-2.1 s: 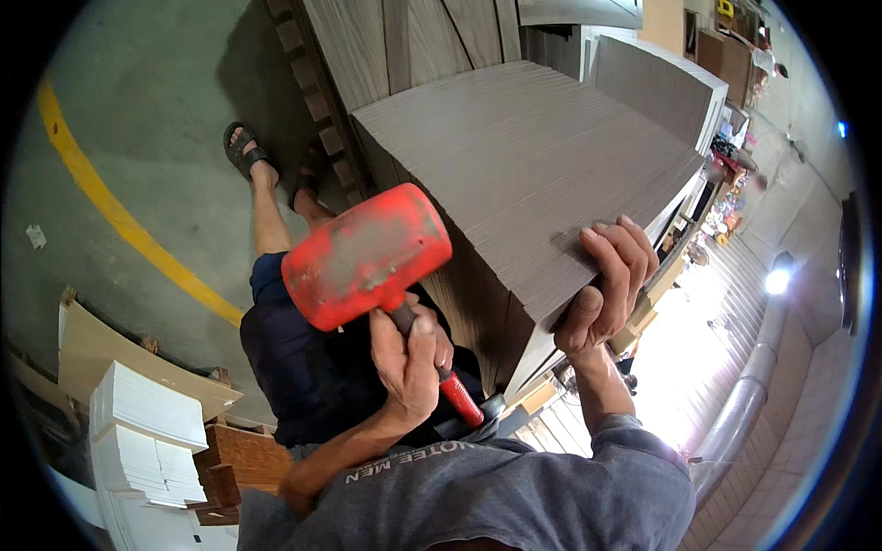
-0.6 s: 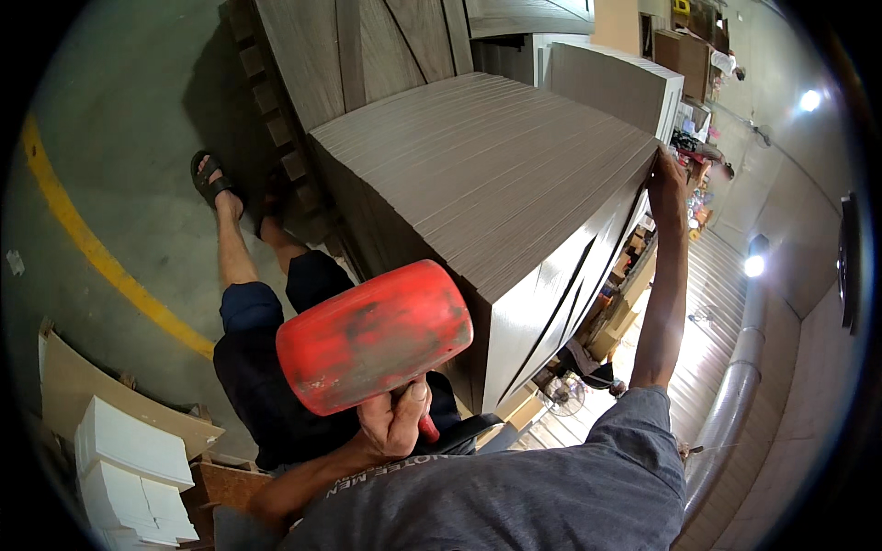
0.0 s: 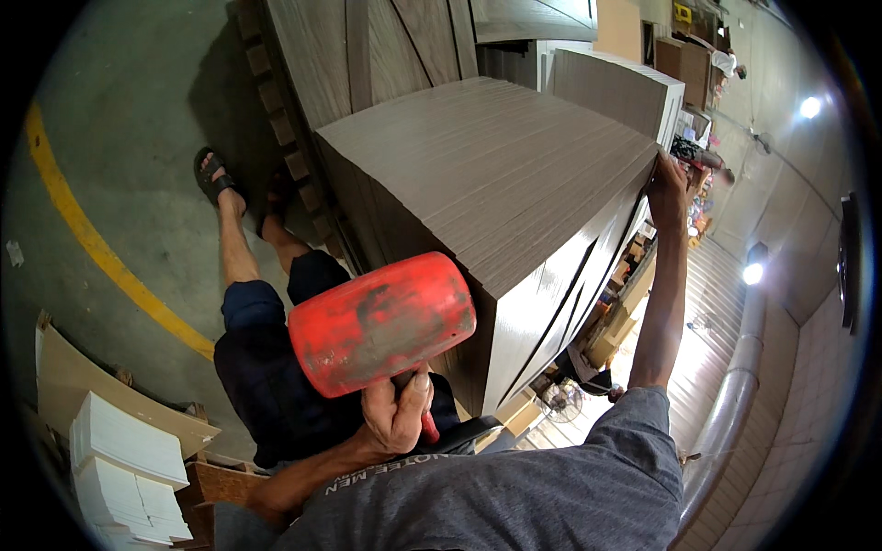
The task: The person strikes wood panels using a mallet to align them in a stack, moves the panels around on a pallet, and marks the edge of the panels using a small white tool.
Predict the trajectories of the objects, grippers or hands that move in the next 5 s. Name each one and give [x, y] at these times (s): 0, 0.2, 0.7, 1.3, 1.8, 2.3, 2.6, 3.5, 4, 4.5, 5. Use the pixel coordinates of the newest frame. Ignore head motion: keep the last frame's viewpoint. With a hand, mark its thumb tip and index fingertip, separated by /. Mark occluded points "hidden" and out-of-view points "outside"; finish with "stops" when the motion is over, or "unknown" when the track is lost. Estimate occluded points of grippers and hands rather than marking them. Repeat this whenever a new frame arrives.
red rubber mallet: [393, 351] [392, 365] [399, 353] [390, 351] [357, 295] [231, 153] [270, 126] [284, 115] [159, 270] [237, 326] [283, 396]
left hand: [421, 379]/[419, 362] [423, 386]/[426, 367] [426, 381]/[424, 360] [423, 376]/[421, 357] [377, 331]/[374, 309] [242, 165]/[247, 175] [274, 135]/[271, 152] [282, 130]/[272, 146] [165, 287]/[166, 288] [228, 373]/[227, 333] [301, 446]/[304, 426]
right hand: [665, 152]/[645, 148] [663, 149]/[642, 147] [664, 146]/[644, 151] [666, 147]/[642, 153] [666, 151]/[644, 145] [669, 160]/[655, 147] [668, 159]/[648, 150] [665, 161]/[643, 156] [674, 263]/[677, 237] [254, 391]/[244, 374] [276, 404]/[274, 399]

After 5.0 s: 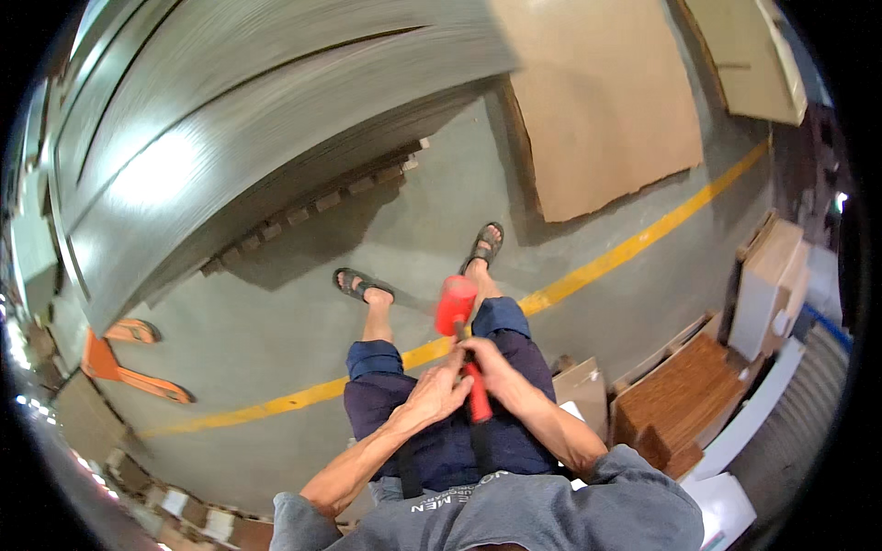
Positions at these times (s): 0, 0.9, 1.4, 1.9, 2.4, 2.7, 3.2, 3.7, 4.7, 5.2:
red rubber mallet: [460, 328] [642, 229] [474, 148] [442, 134] [437, 112] [448, 102] [444, 85] [437, 73] [412, 33] [396, 31]
left hand: [468, 379]/[463, 350] outside outside outside outside outside outside outside unknown
right hand: [457, 343]/[452, 340] [643, 213]/[636, 209] [496, 138]/[488, 142] [460, 117]/[457, 124] [457, 89]/[452, 95] [461, 79]/[456, 86] [457, 60]/[454, 67] [447, 46]/[445, 53] [422, 3]/[422, 9] outside/[415, 5]

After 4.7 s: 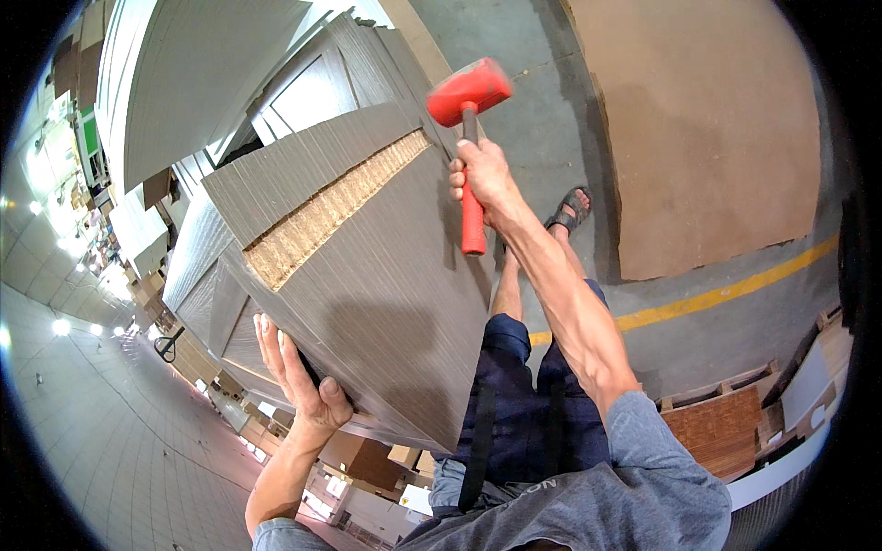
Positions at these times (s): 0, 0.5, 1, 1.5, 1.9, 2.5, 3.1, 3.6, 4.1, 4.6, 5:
red rubber mallet: [470, 120] [450, 125] [458, 124] [526, 166] [643, 326] [537, 499] [278, 408] [271, 406] stops
right hand: [459, 147]/[461, 155] [445, 151]/[449, 158] [449, 143]/[454, 150] [526, 191]/[532, 202] [636, 332]/[633, 338] [548, 502]/[547, 484] [273, 394]/[277, 385] [378, 411]/[383, 402] [489, 385]/[498, 387] [401, 329]/[409, 325] [319, 332]/[322, 328]

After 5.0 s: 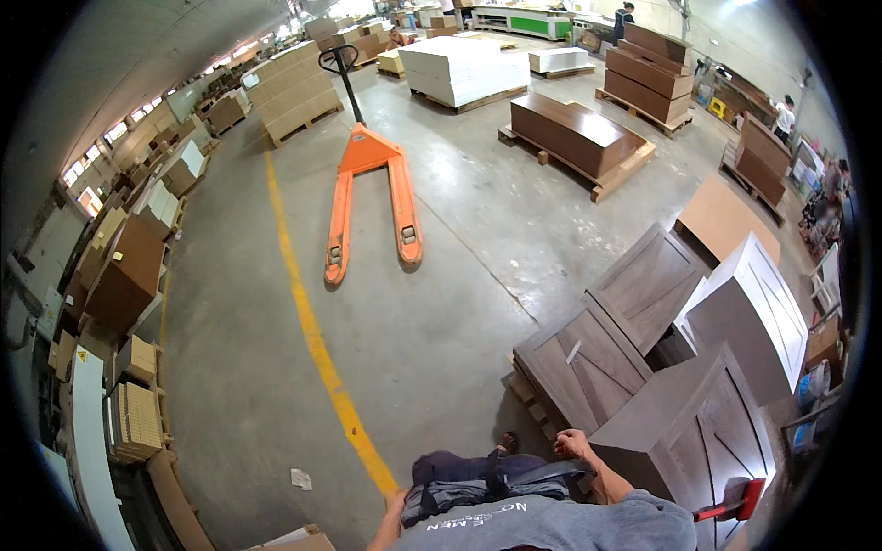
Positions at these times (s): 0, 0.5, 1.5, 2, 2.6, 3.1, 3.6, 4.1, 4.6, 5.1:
small white blade tool: [573, 353] [573, 353] [573, 353] [579, 344] [573, 355] [558, 402] [507, 487] [439, 523] outside outside
left hand: [411, 488]/[411, 489] [390, 410]/[393, 409] [372, 455]/[369, 456] [393, 445]/[389, 447] [393, 441]/[390, 444] [403, 396]/[400, 397] [412, 361]/[413, 364] [422, 374]/[425, 374] [445, 414]/[449, 412] [504, 463]/[507, 458]
right hand: [560, 439]/[559, 438] [571, 444]/[570, 442] [573, 365]/[577, 367] [569, 366]/[582, 361] [571, 367]/[573, 365] [555, 407]/[553, 407] [505, 491]/[508, 490] [434, 523]/[429, 525] outside outside

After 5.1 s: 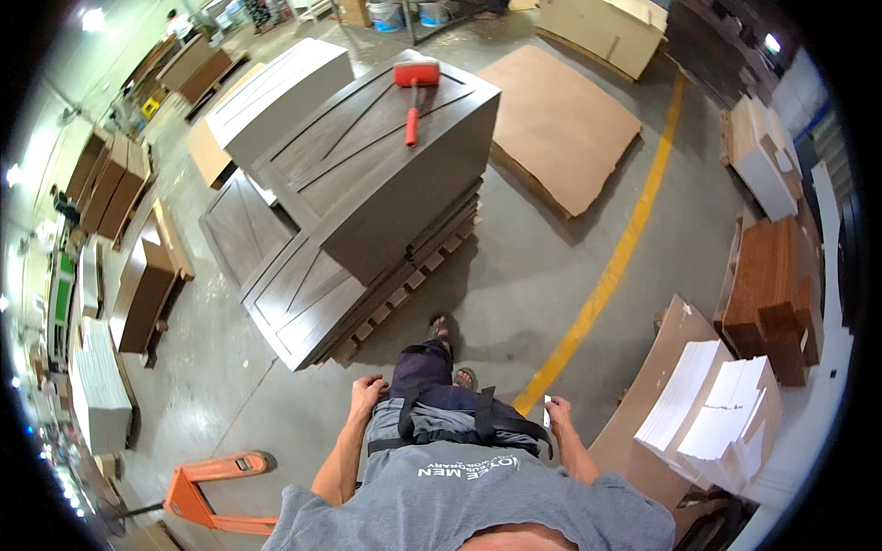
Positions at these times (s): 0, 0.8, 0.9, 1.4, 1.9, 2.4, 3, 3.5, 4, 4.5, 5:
small white blade tool: [547, 409] [584, 329] [586, 306] [526, 186] [490, 182] [483, 182] [481, 179] [482, 176] [488, 174] [485, 156] [500, 105]
left hand: [382, 382]/[382, 377] [482, 122]/[483, 118] [487, 98]/[487, 94] [481, 82]/[481, 79] [480, 79]/[474, 87] [480, 78]/[472, 88] [480, 78]/[472, 88] [480, 78]/[469, 89] [481, 78]/[470, 89] stops
right hand: [545, 405]/[544, 400] [586, 323]/[584, 321] [587, 299]/[584, 298] [528, 187]/[526, 186] [491, 182]/[491, 180] [484, 183]/[485, 180] [486, 181]/[484, 178] [487, 176]/[484, 173] [491, 174]/[490, 172] [491, 158]/[489, 155] [506, 103]/[506, 107]

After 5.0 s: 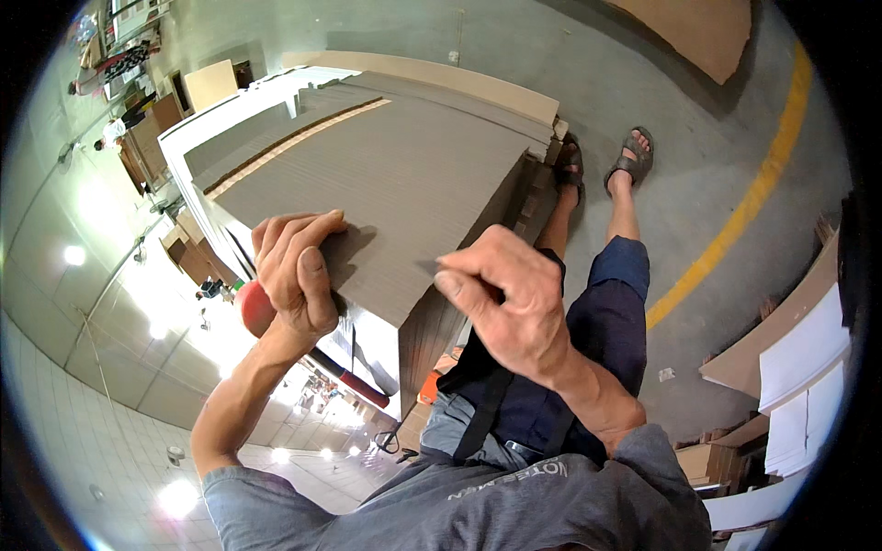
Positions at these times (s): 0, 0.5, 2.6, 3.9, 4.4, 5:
small white blade tool: [430, 267] [476, 194] [367, 300] [548, 140] [538, 146] [534, 146]
left hand: [319, 249]/[335, 217] [320, 245]/[339, 216] [318, 245]/[338, 217] [318, 257]/[332, 226] [300, 266]/[320, 232] [300, 266]/[318, 232]
right hand: [441, 275]/[452, 268] [470, 206]/[480, 219] [384, 306]/[406, 309] [549, 139]/[549, 147] [542, 150]/[541, 147] [538, 151]/[537, 139]

